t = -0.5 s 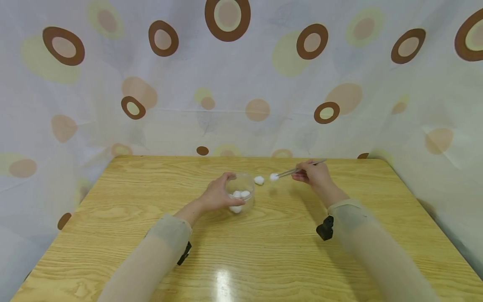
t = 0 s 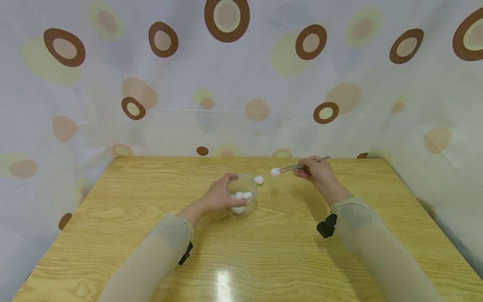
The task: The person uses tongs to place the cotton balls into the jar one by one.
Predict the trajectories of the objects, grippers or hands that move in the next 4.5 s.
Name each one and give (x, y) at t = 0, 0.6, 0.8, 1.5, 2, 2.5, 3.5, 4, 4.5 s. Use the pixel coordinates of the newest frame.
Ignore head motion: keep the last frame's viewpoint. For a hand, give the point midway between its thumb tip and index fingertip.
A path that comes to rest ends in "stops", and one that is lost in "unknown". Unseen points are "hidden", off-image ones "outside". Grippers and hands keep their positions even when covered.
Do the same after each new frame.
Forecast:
metal tongs: (303, 165) (288, 165) (282, 165) (276, 169) (274, 169) (274, 170) (271, 170) (277, 166) (287, 168)
white cotton ball: (275, 171) (258, 173) (254, 176) (250, 181) (248, 181) (248, 182) hidden hidden hidden
right hand: (305, 161) (289, 160) (284, 161) (277, 165) (276, 165) (276, 166) (271, 165) (278, 162) (286, 163)

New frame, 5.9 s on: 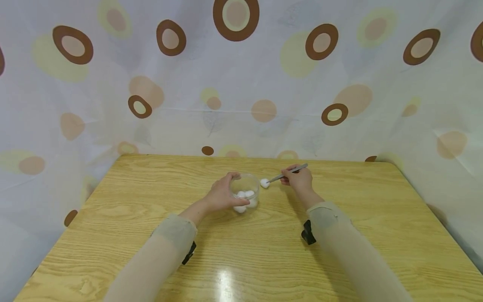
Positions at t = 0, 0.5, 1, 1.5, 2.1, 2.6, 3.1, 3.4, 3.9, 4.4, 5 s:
clear plastic jar: (245, 193) (245, 193) (245, 193) (254, 195) (260, 195) (266, 196) stops
metal tongs: (287, 174) (291, 173) (298, 170) (307, 167) (300, 165) (296, 170) (296, 169) (299, 165) (298, 168) (301, 168) (311, 171)
white cotton ball: (265, 183) (266, 183) (272, 177) (277, 173) (269, 173) (266, 179) (268, 179) (269, 176) hidden hidden hidden
left hand: (250, 186) (250, 186) (251, 186) (259, 188) (266, 188) (272, 188) (272, 188) unknown
right hand: (288, 170) (292, 169) (300, 166) (307, 163) (301, 161) (297, 165) (299, 164) (300, 162) (297, 164) (304, 158) (321, 154)

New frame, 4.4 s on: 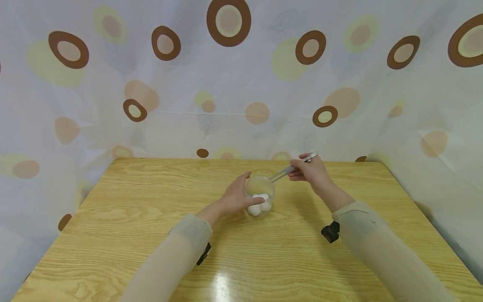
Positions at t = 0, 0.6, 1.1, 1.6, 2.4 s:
metal tongs: (294, 168) (303, 171) (299, 182) (288, 198) (286, 206)
left hand: (262, 183) (247, 179) (242, 183) (242, 186) (241, 188)
right hand: (296, 158) (312, 154) (300, 171) (288, 186) (286, 199)

